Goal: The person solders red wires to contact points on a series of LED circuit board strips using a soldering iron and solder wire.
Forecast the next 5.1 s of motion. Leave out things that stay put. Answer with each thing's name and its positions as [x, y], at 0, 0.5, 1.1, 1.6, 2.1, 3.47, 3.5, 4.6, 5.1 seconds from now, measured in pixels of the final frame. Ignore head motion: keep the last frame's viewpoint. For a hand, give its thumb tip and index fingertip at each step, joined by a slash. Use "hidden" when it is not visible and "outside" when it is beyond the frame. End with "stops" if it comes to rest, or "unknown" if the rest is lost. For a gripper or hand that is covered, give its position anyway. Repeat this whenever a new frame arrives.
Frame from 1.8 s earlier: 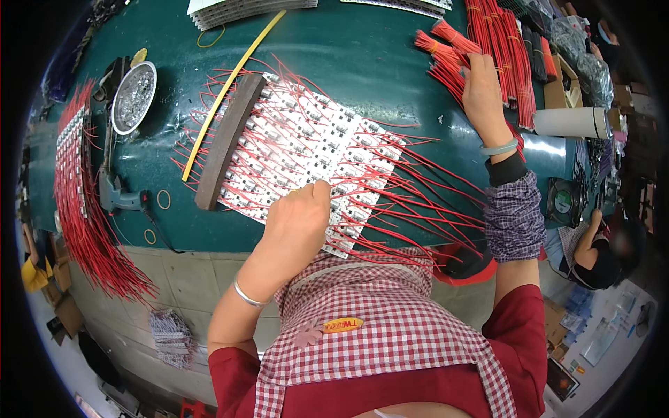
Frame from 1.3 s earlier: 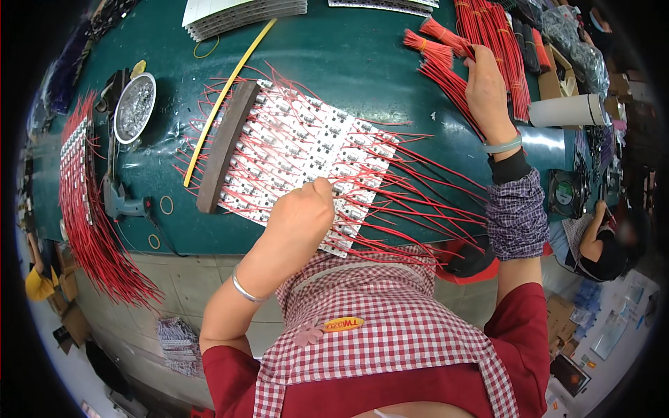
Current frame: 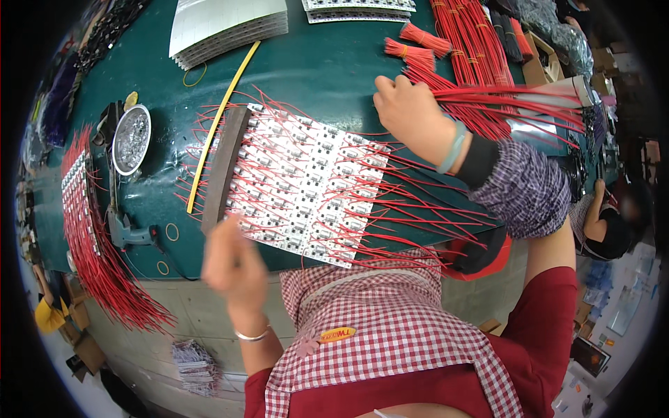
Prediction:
teal soldering gun: [117, 228] [117, 228] [116, 233] [117, 250] [188, 195] [300, 178] [299, 179] [314, 184] [305, 182]
handful of long red wires: [476, 97] [419, 165] [426, 166] [421, 169] [425, 169] [424, 175] stops
left hand: [236, 231]/[236, 213] [136, 241]/[135, 250] [129, 239]/[131, 253] [119, 265]/[120, 251] [217, 283]/[198, 234] [299, 240]/[287, 230] [299, 241]/[286, 230] [303, 250]/[291, 242] [301, 244]/[288, 241]
right hand: [395, 109]/[390, 102] [363, 143]/[367, 135] [366, 146]/[365, 133] [363, 161]/[353, 144] [367, 160]/[356, 145] [363, 173]/[356, 152] [363, 173]/[357, 153] [364, 174]/[355, 154] [362, 174]/[359, 158]

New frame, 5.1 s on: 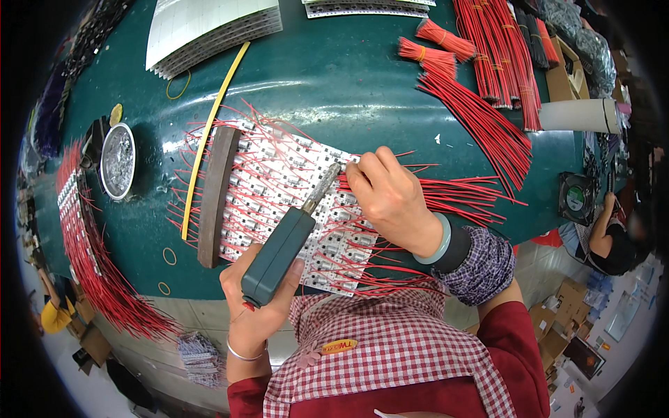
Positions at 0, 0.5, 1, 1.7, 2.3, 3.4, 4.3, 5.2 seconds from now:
teal soldering gun: [294, 228] [267, 245] [277, 248] [288, 249] [291, 247] [287, 254] [292, 257] [281, 257]
left hand: [298, 263]/[284, 261] [282, 277]/[260, 249] [293, 275]/[279, 264] [299, 275]/[286, 261] [299, 276]/[286, 268] [296, 280]/[284, 269] [298, 283]/[285, 274] [294, 279]/[282, 268]
right hand: [362, 188]/[358, 171] [376, 194]/[360, 166] [373, 193]/[351, 171] [367, 192]/[350, 174] [360, 195]/[350, 178] [358, 197]/[347, 179] stops

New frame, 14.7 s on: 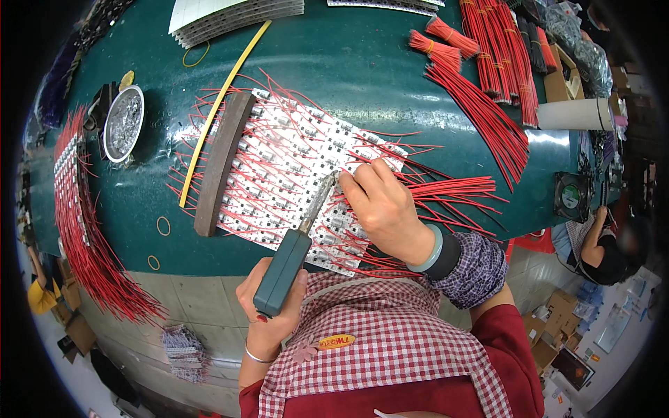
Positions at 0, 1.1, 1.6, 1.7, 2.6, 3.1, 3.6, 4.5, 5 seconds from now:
teal soldering gun: [294, 247] [268, 260] [272, 263] [272, 263] [280, 264] [283, 263] [289, 258] stops
handful of long red wires: [420, 191] [443, 205] [428, 205] [425, 205] stops
left hand: [301, 274]/[291, 269] [286, 281]/[276, 272] [287, 283]/[276, 274] [288, 284]/[277, 273] [294, 285]/[284, 274] stops
right hand: [356, 198]/[349, 177] [406, 192]/[390, 145] [365, 208]/[347, 181] [366, 204]/[347, 177] [367, 206]/[344, 184] [355, 209]/[346, 188] stops

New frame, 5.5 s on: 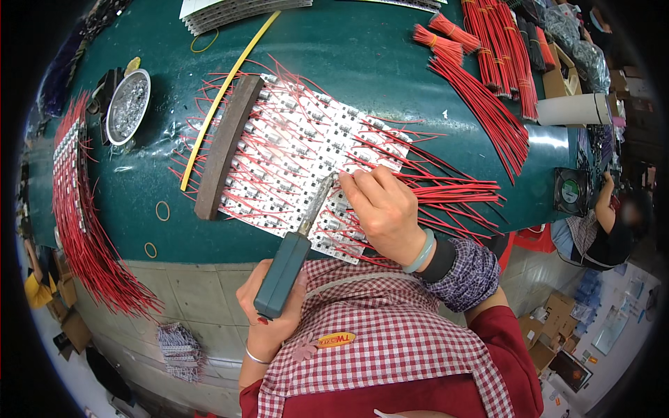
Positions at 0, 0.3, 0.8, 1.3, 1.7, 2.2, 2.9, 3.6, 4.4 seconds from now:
teal soldering gun: [293, 249] [282, 255] [290, 249] [291, 248] [278, 255] [289, 245] [285, 250] [268, 248] [246, 251]
handful of long red wires: [423, 194] [423, 193] [421, 194] [419, 196] [418, 196] [418, 195] [419, 195] [438, 194] [528, 137]
left hand: [301, 276]/[290, 271] [297, 281]/[287, 273] [298, 276]/[288, 264] [300, 274]/[291, 267] [292, 278]/[282, 267] [298, 270]/[288, 259] [298, 274]/[288, 264] [284, 275]/[270, 254] [275, 273]/[256, 249]
right hand: [353, 199]/[346, 176] [353, 198]/[347, 175] [354, 200]/[344, 173] [350, 201]/[347, 184] [352, 200]/[348, 185] [352, 198]/[346, 177] [353, 197]/[345, 174] [370, 193]/[362, 175] [569, 104]/[557, 96]

